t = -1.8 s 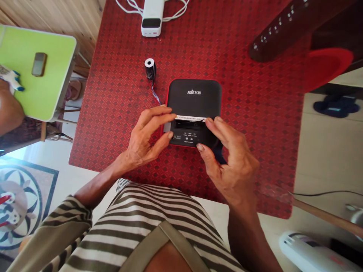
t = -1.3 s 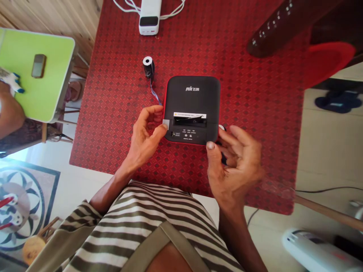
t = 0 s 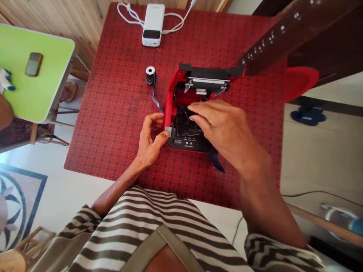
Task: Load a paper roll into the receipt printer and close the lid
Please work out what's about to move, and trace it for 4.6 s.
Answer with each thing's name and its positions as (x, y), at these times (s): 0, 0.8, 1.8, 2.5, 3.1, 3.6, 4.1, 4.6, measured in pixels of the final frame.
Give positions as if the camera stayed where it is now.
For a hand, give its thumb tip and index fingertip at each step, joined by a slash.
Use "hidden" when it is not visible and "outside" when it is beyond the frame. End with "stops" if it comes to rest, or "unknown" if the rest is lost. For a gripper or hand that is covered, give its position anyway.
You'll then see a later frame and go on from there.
black-wrapped paper roll: (184, 119) (195, 114) (224, 117) (228, 117) stops
black-wrapped paper roll: (221, 142) (221, 142) (221, 142) (221, 138) (188, 115) (184, 118) (186, 115) (187, 119)
left hand: (168, 131)/(163, 118) (169, 132)/(165, 118) (167, 131)/(164, 117) (167, 131)/(165, 117) (169, 133)/(164, 118) (169, 131)/(164, 118) (167, 132)/(164, 117) (192, 96)/(182, 64)
right hand: (192, 117)/(182, 116) (190, 120)/(186, 114) (210, 120)/(218, 114) (206, 139)/(209, 133) (193, 119)/(185, 119) (184, 118)/(179, 116) (192, 127)/(182, 122) (199, 132)/(185, 134)

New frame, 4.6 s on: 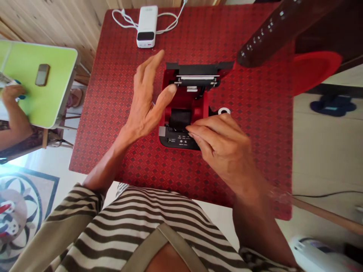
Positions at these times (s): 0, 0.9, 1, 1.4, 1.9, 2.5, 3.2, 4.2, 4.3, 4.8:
black-wrapped paper roll: (180, 118) hidden hidden hidden hidden hidden (183, 119) (182, 115) (187, 113) (238, 140)
left hand: (178, 95)/(170, 64) (172, 147)/(174, 121) (171, 147)/(175, 119) (171, 157)/(178, 119) (165, 130)/(157, 131) (164, 131)/(155, 128) (162, 131)/(154, 128) (168, 127)/(156, 133) (167, 128)/(156, 133) (165, 127)/(156, 131)
right hand: (193, 130)/(179, 133) (198, 139)/(192, 122) (196, 139)/(192, 121) (192, 145)/(196, 120) (193, 154)/(205, 136) (194, 154)/(209, 136) (197, 153)/(206, 134) (182, 117)/(178, 115) (187, 117)/(181, 114) (225, 142)/(232, 133)

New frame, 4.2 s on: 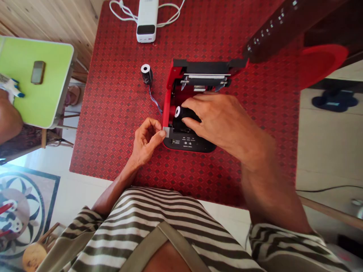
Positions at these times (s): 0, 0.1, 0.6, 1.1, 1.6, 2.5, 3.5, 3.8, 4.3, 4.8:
black-wrapped paper roll: (228, 113) (228, 113) (228, 113) (228, 113) (227, 113) (190, 114) (186, 114) (183, 113) (186, 116) hidden
black-wrapped paper roll: (184, 114) (190, 112) (244, 140) (212, 143) (213, 144) hidden hidden hidden hidden hidden
left hand: (172, 129)/(159, 133) (171, 129)/(159, 133) (168, 128)/(158, 132) (167, 129)/(157, 130) (168, 129)/(159, 132) (170, 130)/(161, 135) (171, 130)/(161, 136) (167, 127)/(160, 136) (212, 78)/(191, 59) (177, 129)/(181, 123)
right hand: (185, 116)/(181, 114) (190, 117)/(184, 113) (230, 142)/(237, 133) (210, 152)/(214, 135) (212, 118)/(218, 109) (195, 118)/(188, 119) (187, 114)/(182, 119) (187, 139)/(177, 127) (194, 139)/(180, 138) (199, 138)/(183, 136)

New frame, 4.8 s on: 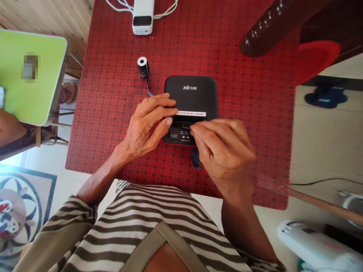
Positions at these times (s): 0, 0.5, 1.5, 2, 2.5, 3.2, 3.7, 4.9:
black-wrapped paper roll: hidden hidden hidden hidden (185, 109) (182, 108) (185, 107) (222, 108)
left hand: (174, 123)/(178, 117) (174, 135)/(180, 119) (168, 125)/(155, 125) (164, 127)/(155, 124) (163, 127)/(153, 124) (170, 126)/(157, 127) (168, 126)/(156, 127) (165, 124)/(155, 126)
right hand: (197, 132)/(181, 130) (198, 127)/(195, 110) (203, 142)/(216, 120) (200, 143)/(216, 124) (199, 143)/(218, 123) (179, 108)/(174, 107) (184, 110)/(179, 109) (210, 117)/(222, 102)

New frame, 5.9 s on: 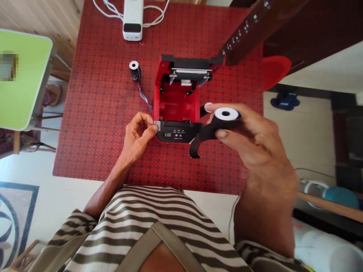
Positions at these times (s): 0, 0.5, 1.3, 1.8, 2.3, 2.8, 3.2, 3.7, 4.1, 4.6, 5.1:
black-wrapped paper roll: (222, 119) (179, 111) (176, 112) (175, 111) (172, 109) (175, 112) hidden hidden hidden hidden hidden
left hand: (161, 124)/(149, 127) (164, 126)/(152, 130) (164, 124)/(151, 130) (164, 124)/(151, 130) (165, 124)/(151, 130) (164, 69)/(157, 49) (164, 105)/(172, 102) (162, 120)/(171, 113) (164, 112)/(155, 90) (162, 114)/(150, 94) (157, 120)/(151, 112)
right hand: (208, 129)/(203, 112) (180, 116)/(174, 111) (174, 114)/(170, 115) (175, 114)/(171, 114) (174, 126)/(166, 121) (181, 122)/(174, 127) (185, 127)/(173, 128) (184, 126)/(174, 125) (197, 125)/(187, 112) (194, 128)/(188, 112) (205, 140)/(204, 122)

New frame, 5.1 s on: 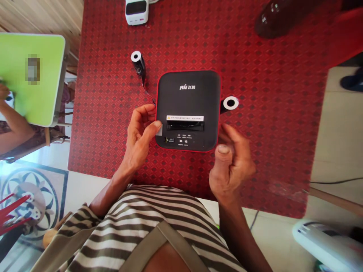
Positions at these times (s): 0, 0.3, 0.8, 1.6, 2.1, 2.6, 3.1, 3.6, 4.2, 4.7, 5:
black and red receipt printer: (187, 111) (187, 111) (184, 120) stops
black-wrapped paper roll: (228, 104) (228, 104) (228, 104) (228, 104) (228, 104) (228, 104) (228, 104) (228, 104) (228, 104) (235, 103) (323, 160)
black-wrapped paper roll: hidden hidden hidden hidden (178, 123) (176, 122) (177, 117) (276, 129) (214, 141) stops
left hand: (158, 123)/(155, 111) (160, 127)/(156, 111) (153, 138)/(155, 121) (156, 140)/(152, 123) (154, 140)/(150, 124) (160, 140)/(154, 115) stops
right hand: (218, 147)/(219, 123) (214, 150)/(202, 133) (206, 159)/(198, 141) (202, 160)/(198, 143) (207, 160)/(203, 139) (180, 120)/(173, 121) (179, 120)/(171, 120) (242, 137)/(257, 123) (221, 141)/(227, 121) (220, 110)/(229, 97) (293, 147)/(264, 114)

